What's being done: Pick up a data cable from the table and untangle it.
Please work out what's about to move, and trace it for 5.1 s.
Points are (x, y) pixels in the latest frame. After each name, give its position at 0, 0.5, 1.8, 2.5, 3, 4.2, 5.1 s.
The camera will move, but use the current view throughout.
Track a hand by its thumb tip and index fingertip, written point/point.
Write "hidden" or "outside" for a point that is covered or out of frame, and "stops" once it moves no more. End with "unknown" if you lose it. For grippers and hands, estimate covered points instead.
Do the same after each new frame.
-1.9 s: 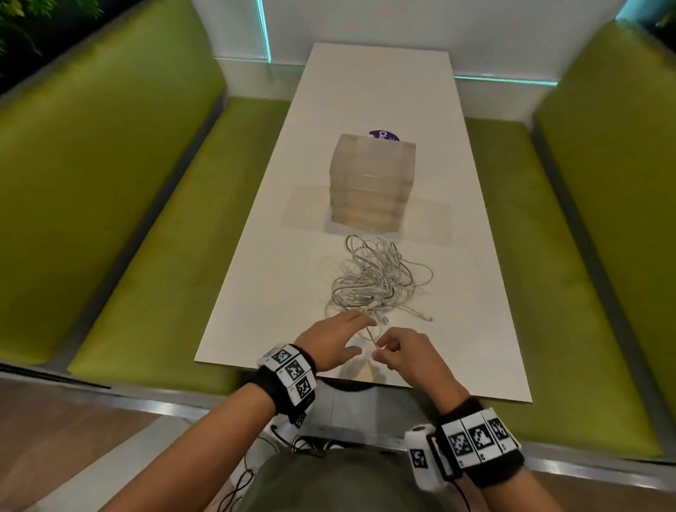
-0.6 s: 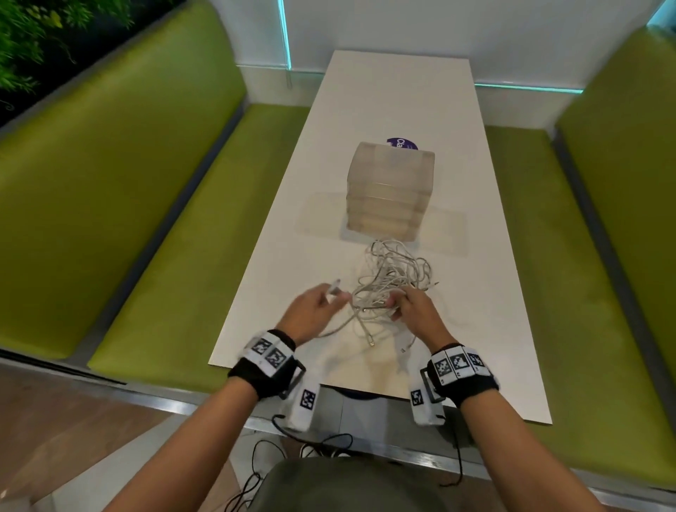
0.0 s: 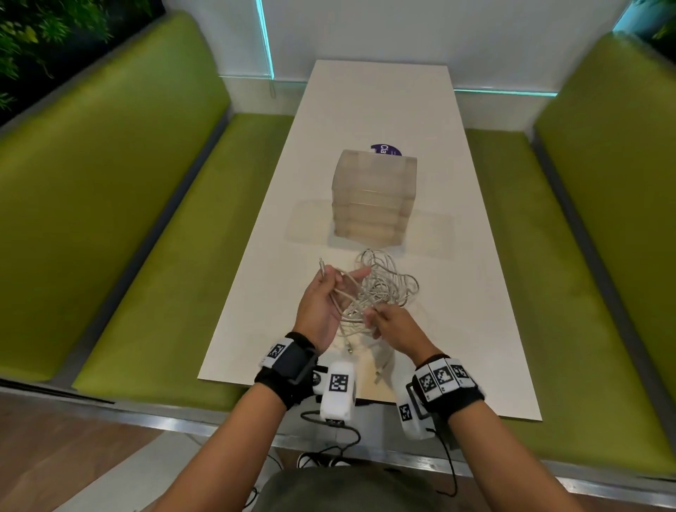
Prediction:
tangled bunch of white data cables: (378, 285) (383, 282) (386, 276) (393, 268) (391, 275) (402, 270) (391, 282)
white data cable: (338, 291) (343, 317) (349, 291) (323, 261) (368, 312) (370, 293) (340, 350)
left hand: (332, 266)/(342, 282) (363, 339)/(345, 333) (391, 295)/(378, 308) (346, 261)/(347, 297) (385, 315)/(371, 319) (380, 284)/(370, 295) (350, 360)/(325, 365)
right hand: (366, 310)/(366, 327) (370, 311)/(365, 321) (375, 316)/(369, 317) (371, 297)/(368, 301) (370, 303)/(368, 308) (381, 308)/(374, 312) (337, 359)/(326, 322)

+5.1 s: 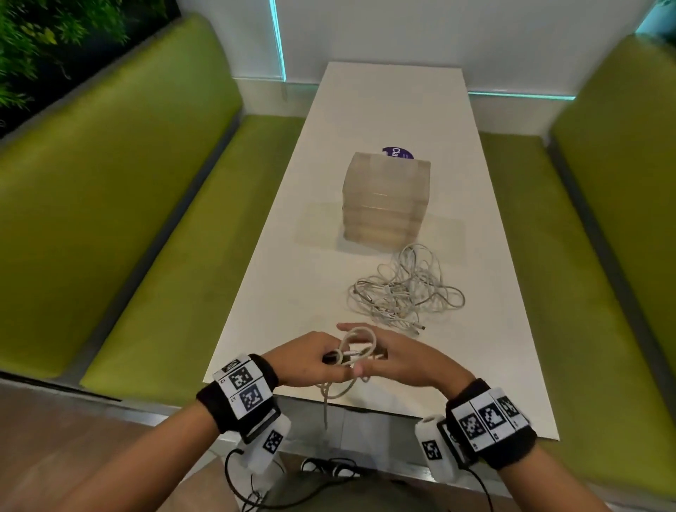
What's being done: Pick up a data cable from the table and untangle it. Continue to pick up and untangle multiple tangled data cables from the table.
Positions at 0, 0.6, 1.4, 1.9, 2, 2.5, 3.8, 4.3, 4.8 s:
white data cable: (349, 359) (341, 379) (307, 373) (295, 363) (296, 362) (337, 353) (335, 328) (356, 307) (333, 347)
left hand: (359, 370)/(333, 374) (326, 345)/(337, 357) (296, 304)/(313, 296) (292, 278)/(305, 304) (307, 293)/(309, 312) (349, 293)/(368, 297) (351, 274)/(363, 283) (367, 299)/(356, 319) (363, 273)/(355, 298)
right hand: (346, 369)/(335, 330) (355, 367)/(340, 357) (362, 434)/(351, 427) (400, 359)/(387, 347) (399, 357)/(391, 353) (354, 321)/(354, 319) (375, 309)/(375, 323) (381, 304)/(377, 316) (389, 308)/(385, 320)

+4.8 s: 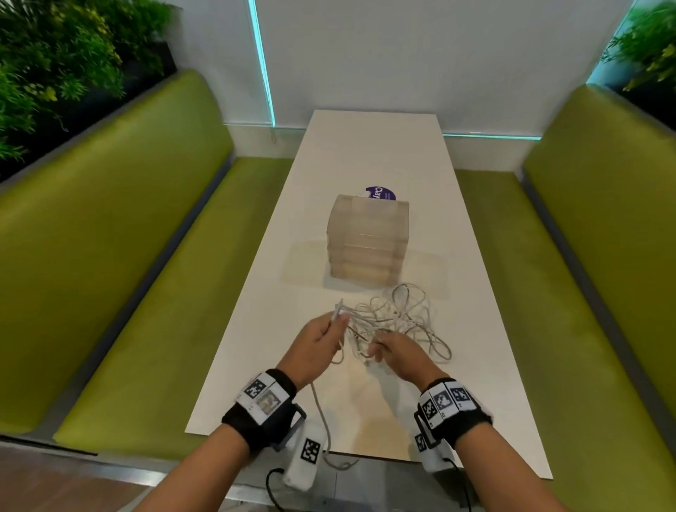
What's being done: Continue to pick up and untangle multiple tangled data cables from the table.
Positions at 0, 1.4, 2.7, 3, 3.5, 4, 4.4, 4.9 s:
tangled bunch of white data cables: (395, 322) (396, 318) (393, 316) (388, 315) (385, 316) (385, 316) (379, 319) (381, 327)
white data cable: (317, 391) (353, 340) (352, 330) (332, 323) (332, 323) (328, 321) (299, 401) (313, 389)
left hand: (345, 313)/(338, 340) (380, 335)/(366, 354) (366, 336)/(363, 333) (344, 318)/(340, 324) (352, 321)/(339, 331) (338, 322)/(337, 319) (333, 370)/(331, 370) (353, 379)/(352, 372)
right hand: (375, 346)/(372, 358) (374, 348)/(370, 356) (376, 339)/(363, 347) (374, 335)/(374, 343) (346, 345)/(343, 349) (361, 339)/(364, 351) (357, 370)/(345, 312) (360, 361)/(353, 371)

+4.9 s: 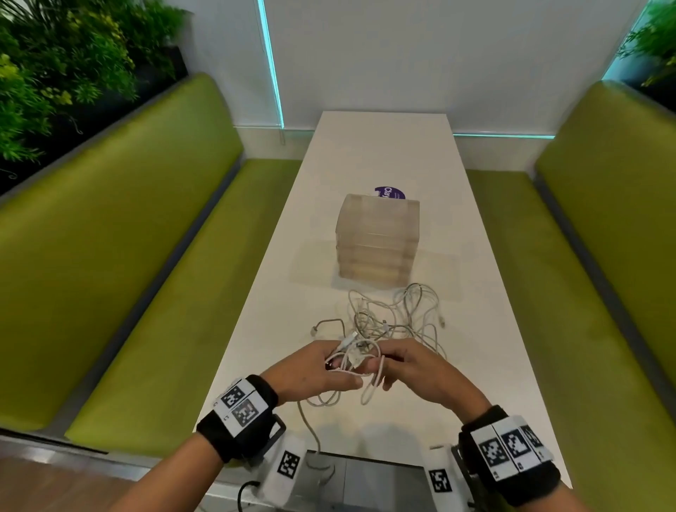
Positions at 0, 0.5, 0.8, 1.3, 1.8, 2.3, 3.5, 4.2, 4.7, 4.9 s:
tangled bunch of white data cables: (395, 319) (395, 319) (395, 319) (395, 319) (395, 319) (395, 319) (386, 344) (392, 330) (405, 339) (394, 342)
white data cable: (322, 391) (318, 396) (337, 400) (292, 374) (291, 373) (301, 379) (322, 355) (328, 344) (297, 333) (289, 362)
left hand: (363, 381)/(362, 373) (357, 346)/(341, 385) (363, 362)/(370, 391) (310, 306)/(317, 329) (316, 303)/(314, 324) (318, 323)/(325, 340) (348, 297)/(363, 298) (345, 284)/(358, 300) (288, 255)/(299, 265) (330, 297)/(320, 311)
right hand: (370, 362)/(363, 372) (363, 394)/(359, 401) (356, 393)/(342, 395) (366, 465)/(362, 464) (383, 465)/(370, 450) (364, 384)/(345, 387) (358, 301)/(364, 305) (343, 319)/(342, 307) (386, 323)/(385, 326) (381, 314)/(382, 332)

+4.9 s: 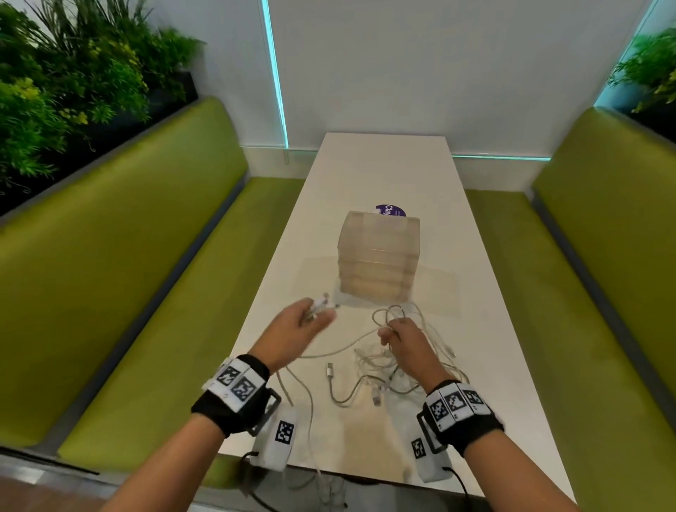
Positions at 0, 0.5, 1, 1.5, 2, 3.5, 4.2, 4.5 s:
tangled bunch of white data cables: (395, 357) (400, 363) (404, 362) (412, 367) (406, 363) (402, 359) (399, 361) (396, 362)
white data cable: (290, 375) (311, 379) (325, 372) (358, 397) (320, 374) (309, 362) (287, 350) (284, 390)
left hand: (331, 310)/(321, 324) (342, 322)/(347, 338) (357, 318)/(361, 323) (393, 358)/(385, 364) (335, 308)/(335, 319) (324, 321)/(321, 326) (303, 307)/(300, 316) (309, 354)/(308, 362)
right hand: (382, 329)/(383, 347) (379, 347)/(383, 356) (382, 358)/(381, 373) (385, 360)/(378, 364) (395, 350)/(401, 353) (404, 350)/(408, 351) (406, 350)/(408, 342) (383, 365)/(377, 311)

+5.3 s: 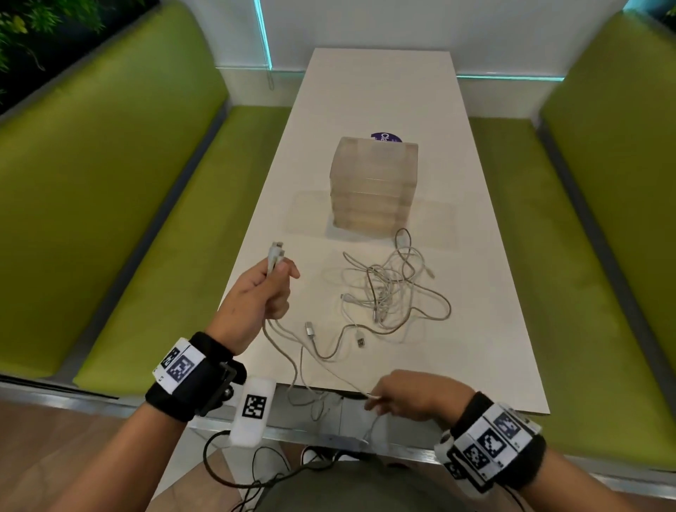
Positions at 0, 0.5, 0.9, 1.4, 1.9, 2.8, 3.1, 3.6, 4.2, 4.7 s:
tangled bunch of white data cables: (391, 289) (391, 289) (395, 277) (401, 272) (403, 273) (395, 282) (388, 282) (377, 286) stops
white data cable: (277, 333) (277, 335) (275, 336) (322, 314) (332, 316) (334, 315) (315, 300) (308, 311) (322, 302) (324, 307)
left hand: (286, 262)/(295, 280) (277, 257)/(287, 269) (278, 280)/(291, 291) (329, 257)/(340, 259) (335, 262)/(346, 271) (354, 258)/(362, 270) (305, 222)/(315, 241) (322, 251)/(326, 267) (335, 235)/(332, 254) (347, 257)/(339, 275)
right hand: (389, 402)/(366, 404) (339, 345)/(328, 331) (351, 308)/(350, 312) (346, 306)/(341, 302) (351, 298)/(344, 306) (356, 261)/(359, 286) (369, 285)/(373, 305) (377, 273)/(379, 292) (383, 286)/(381, 299) (379, 285)/(376, 297)

